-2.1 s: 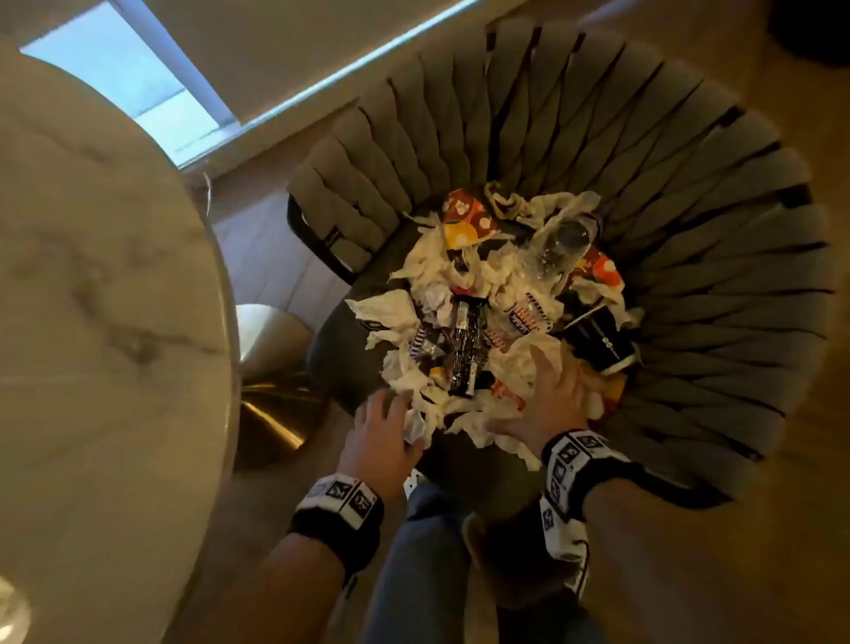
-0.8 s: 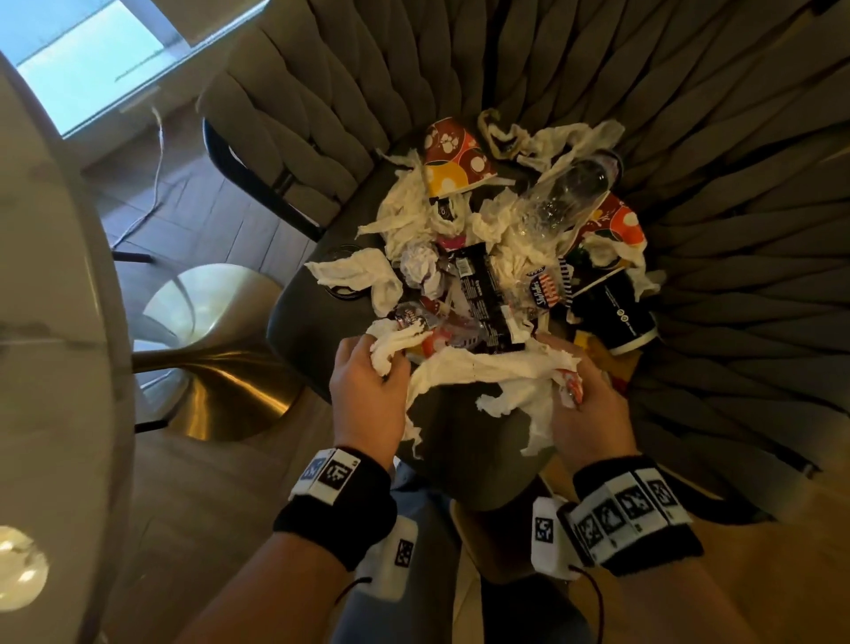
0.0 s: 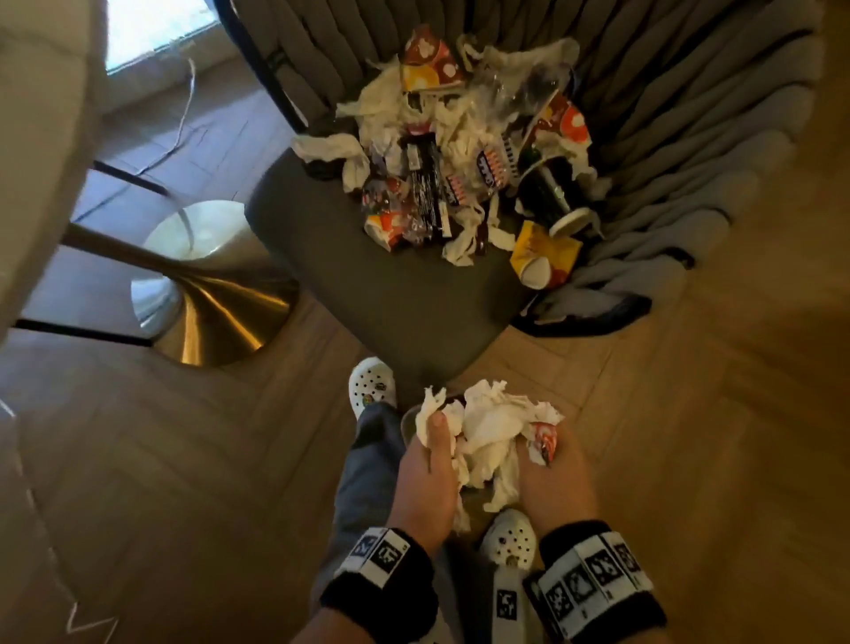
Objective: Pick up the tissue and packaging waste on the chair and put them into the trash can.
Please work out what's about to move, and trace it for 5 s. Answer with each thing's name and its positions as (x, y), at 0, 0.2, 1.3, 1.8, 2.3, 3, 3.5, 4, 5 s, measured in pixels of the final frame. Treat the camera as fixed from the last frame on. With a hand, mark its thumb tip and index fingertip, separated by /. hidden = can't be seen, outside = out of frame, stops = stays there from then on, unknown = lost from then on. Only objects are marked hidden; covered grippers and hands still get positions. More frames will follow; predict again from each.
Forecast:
bunch of white tissues with red wrapper: (489, 428) (475, 447) (440, 429) stops
crushed yellow paper cup: (545, 255) (545, 255) (545, 255) (526, 249) (473, 252) (456, 270) (481, 337) (445, 349) (441, 249)
dark foil wrapper with crushed red cup: (409, 199) (409, 199) (409, 199) (419, 181) (399, 235) (375, 253) (383, 351) (386, 362) (354, 288)
striped cracker wrapper: (481, 173) (481, 173) (481, 173) (481, 173) (481, 173) (481, 173) (485, 279) hidden hidden
left hand: (448, 409)/(459, 412) (455, 446)/(457, 454) (401, 314)/(402, 324) (447, 191)/(370, 177) (389, 223)/(373, 208) (359, 257)/(358, 231) (366, 368)/(369, 337) (385, 369)/(381, 356) (353, 292)/(347, 278)
right hand: (512, 431)/(512, 422) (486, 454)/(489, 445) (498, 302)/(504, 300) (516, 248)/(542, 256) (459, 256)/(490, 241) (458, 265)/(465, 265) (479, 337)/(483, 316) (450, 355)/(439, 337) (451, 247)/(459, 222)

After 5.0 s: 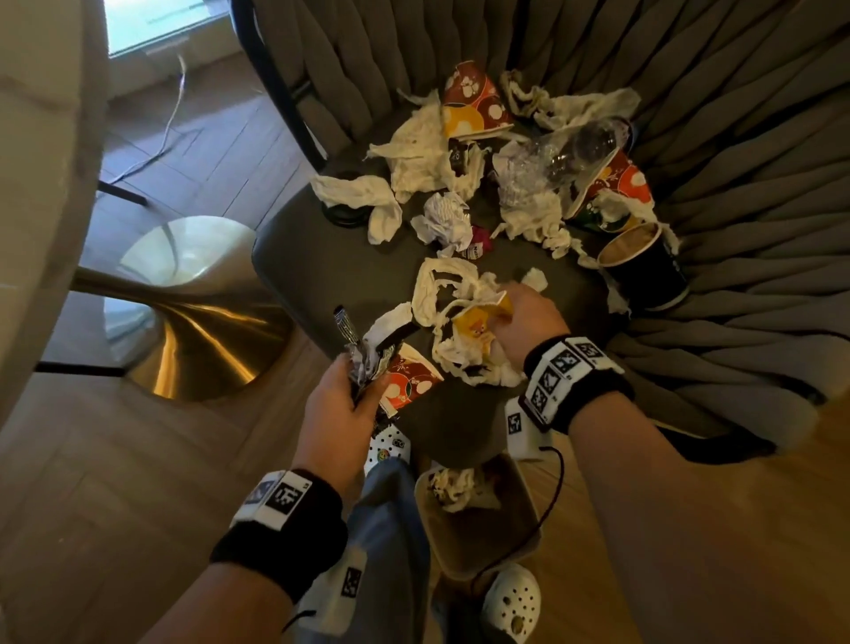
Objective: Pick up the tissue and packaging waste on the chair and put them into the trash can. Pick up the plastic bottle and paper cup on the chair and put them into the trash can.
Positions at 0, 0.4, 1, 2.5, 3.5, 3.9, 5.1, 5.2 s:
crushed yellow paper cup: (481, 319) (562, 328) (499, 349) (532, 360) (487, 491) hidden hidden hidden
dark foil wrapper with crushed red cup: (385, 365) (434, 288) (447, 251) (442, 341) (457, 484) (463, 498) stops
folded white tissue: (361, 199) (361, 199) hidden (392, 285) hidden hidden hidden hidden
black cup lid: (345, 210) (345, 210) (345, 210) (345, 210) (345, 210) (345, 210) (359, 203) (366, 190)
crumpled tissue with pink wrapper: (538, 222) (538, 222) (538, 222) (538, 222) (538, 222) (538, 222) (524, 252) (524, 258)
left hand: (387, 377)/(379, 357) (428, 301)/(421, 280) (438, 262)/(430, 234) (446, 347)/(440, 312) (478, 521)/(435, 478) (459, 517)/(456, 517) (392, 218)/(349, 177) (403, 202)/(348, 162)
right hand: (495, 319)/(502, 287) (573, 322)/(591, 297) (504, 347)/(518, 305) (520, 354)/(525, 324) (473, 515)/(496, 482) (506, 495)/(513, 506) (519, 250)/(539, 227) (514, 252)/(531, 235)

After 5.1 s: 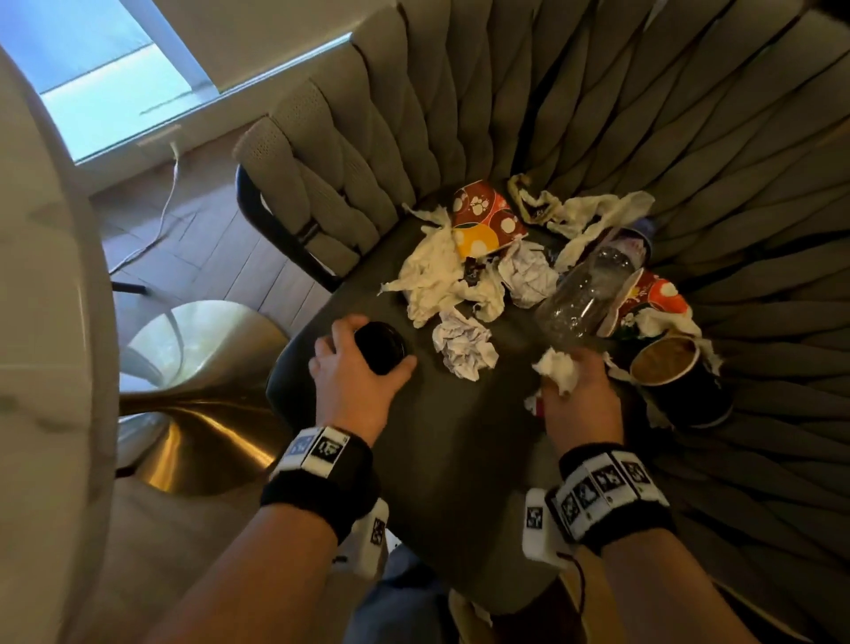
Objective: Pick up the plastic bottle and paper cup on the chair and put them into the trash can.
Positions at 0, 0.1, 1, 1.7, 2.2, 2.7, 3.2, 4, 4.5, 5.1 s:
black cup lid: (380, 347) (387, 341) (426, 364) (484, 596) (502, 643) hidden hidden hidden hidden hidden
crumpled tissue with pink wrapper: (554, 374) (557, 387) (503, 437) (556, 549) (537, 633) (503, 608) stops
clear plastic bottle with blue cap: (594, 285) (594, 285) (594, 285) (594, 285) (594, 285) (594, 285) (594, 285) (534, 349) (481, 372) (482, 636)
black paper cup: (680, 380) (680, 380) (680, 380) (680, 380) (680, 380) (680, 380) (666, 364) (644, 350) (587, 376) outside
left hand: (415, 359)/(366, 317) (428, 351)/(365, 307) (439, 371)/(408, 324) (507, 606)/(495, 590) outside/(494, 620) outside/(499, 634) (526, 463)/(527, 458) (520, 420)/(495, 347) (482, 432)/(439, 378) outside
right hand: (550, 377)/(568, 349) (547, 387)/(562, 362) (496, 452)/(513, 416) (557, 562)/(567, 527) outside/(550, 619) (534, 639)/(542, 628) (641, 397)/(709, 350) (611, 365)/(674, 322) (553, 390)/(595, 340) outside/(614, 547)

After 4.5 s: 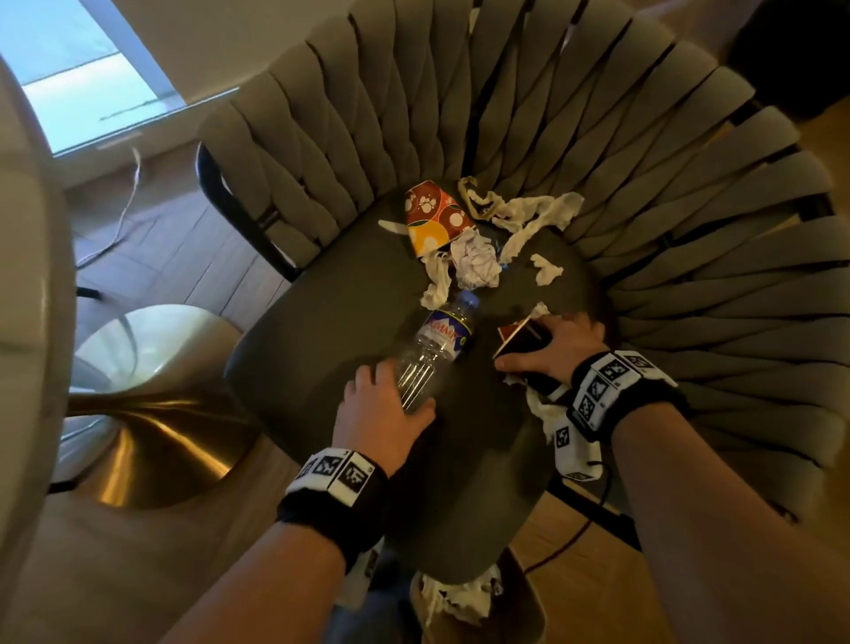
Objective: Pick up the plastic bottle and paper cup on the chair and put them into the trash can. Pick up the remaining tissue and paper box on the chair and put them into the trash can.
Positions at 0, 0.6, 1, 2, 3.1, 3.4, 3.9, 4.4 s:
clear plastic bottle with blue cap: (433, 349) (428, 572) outside (463, 585) stops
black paper cup: (530, 353) (575, 574) outside outside hidden hidden hidden hidden
crumpled white paper ball: (474, 259) (474, 259) (474, 259) (474, 259) (457, 286) (419, 317) (440, 332) (411, 256)
crushed red and yellow paper cup: (434, 219) (434, 219) (434, 219) (434, 219) (434, 219) (434, 219) (466, 225) (505, 277)
twisted strip of white tissue: (542, 406) (542, 406) (542, 406) (512, 400) (529, 288) (530, 294) hidden hidden
left hand: (434, 404)/(395, 358) outside/(433, 610) outside (440, 529)/(446, 536) (441, 269)/(437, 248) (397, 300)/(402, 290) (449, 338)/(425, 313) (436, 250)/(411, 237)
right hand: (498, 362)/(537, 322) (532, 576)/(546, 487) outside (523, 425)/(538, 390) (526, 290)/(521, 288) (531, 300)/(522, 303) (471, 237)/(510, 199) (502, 293)/(514, 283)

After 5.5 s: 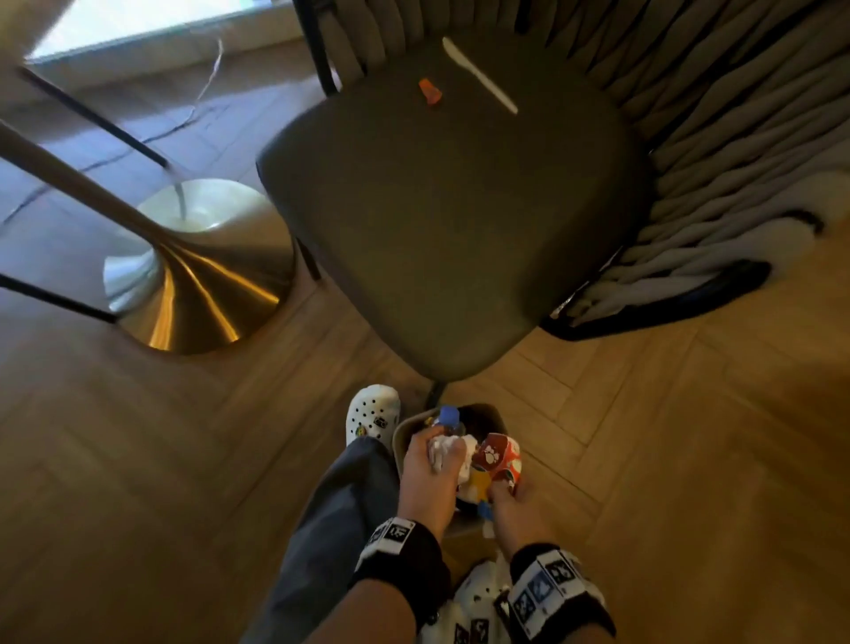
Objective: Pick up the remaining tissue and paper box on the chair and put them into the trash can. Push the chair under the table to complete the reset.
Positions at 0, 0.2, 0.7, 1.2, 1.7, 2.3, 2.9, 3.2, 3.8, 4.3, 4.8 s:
gray woven-back chair: (518, 159) (518, 159) (518, 159) (518, 159) (518, 159) (518, 159) (518, 159) (518, 159) (518, 159) (518, 159) (497, 162)
crushed red and yellow paper cup: (494, 465) (478, 450) (480, 425) (480, 425) (480, 425) (480, 425) (480, 425) (480, 425) (480, 425) (480, 425) hidden
white plastic knife: (479, 74) (479, 74) (479, 74) (479, 74) (490, 76) (463, 265) hidden hidden hidden hidden hidden
small orange wrapper: (430, 92) (430, 92) (430, 92) (430, 92) (431, 89) (450, 342) hidden hidden hidden hidden hidden
left hand: (466, 436)/(452, 423) (453, 446)/(422, 428) (441, 435)/(431, 440) (412, 207)/(419, 207) (435, 107)/(445, 95) (456, 326)/(466, 321) (438, 471)/(439, 466) (428, 461)/(440, 444) (387, 262)/(392, 275) (611, 89)/(599, 115) outside/(787, 171)
right hand: (494, 484)/(490, 485) (461, 467)/(485, 461) (491, 453)/(494, 462) (493, 87)/(499, 96) (493, 109)/(506, 112) (496, 286)/(507, 316) (495, 488)/(495, 486) (474, 461)/(489, 449) (642, 405)/(653, 418) outside outside

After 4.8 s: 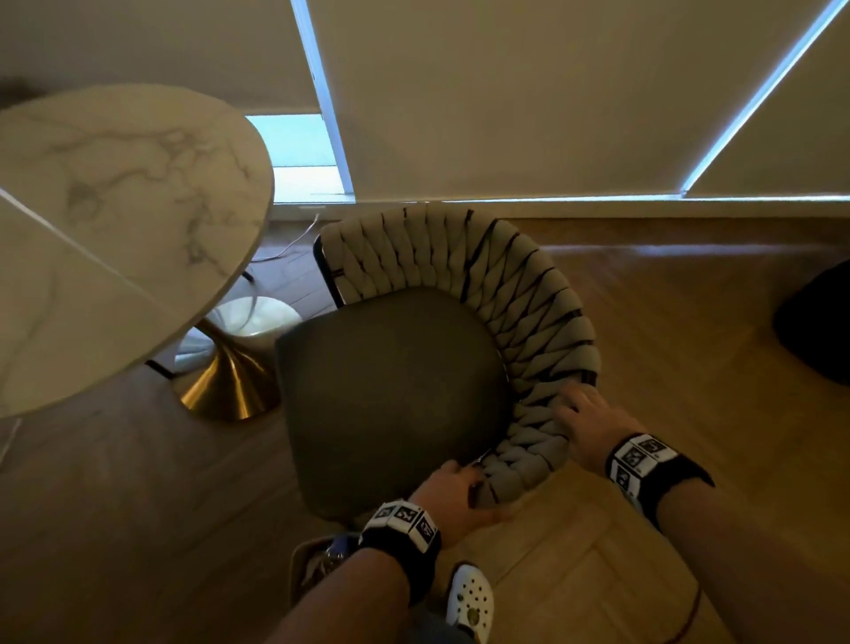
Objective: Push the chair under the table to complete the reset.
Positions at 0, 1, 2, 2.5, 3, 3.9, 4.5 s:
gray woven-back chair: (438, 365) (437, 375) (422, 356) (394, 341) (379, 342) (344, 365) (336, 365)
left hand: (508, 513)/(485, 476) (473, 511)/(473, 486) (392, 505)/(409, 484) (317, 468)/(324, 459) (426, 453)/(417, 414) (382, 429)/(372, 405) (397, 399)/(383, 377)
right hand: (568, 435)/(553, 404) (567, 421)/(544, 412) (507, 425)/(495, 431) (430, 474)/(432, 442) (471, 410)/(444, 377) (441, 360)/(416, 345) (446, 313)/(428, 312)

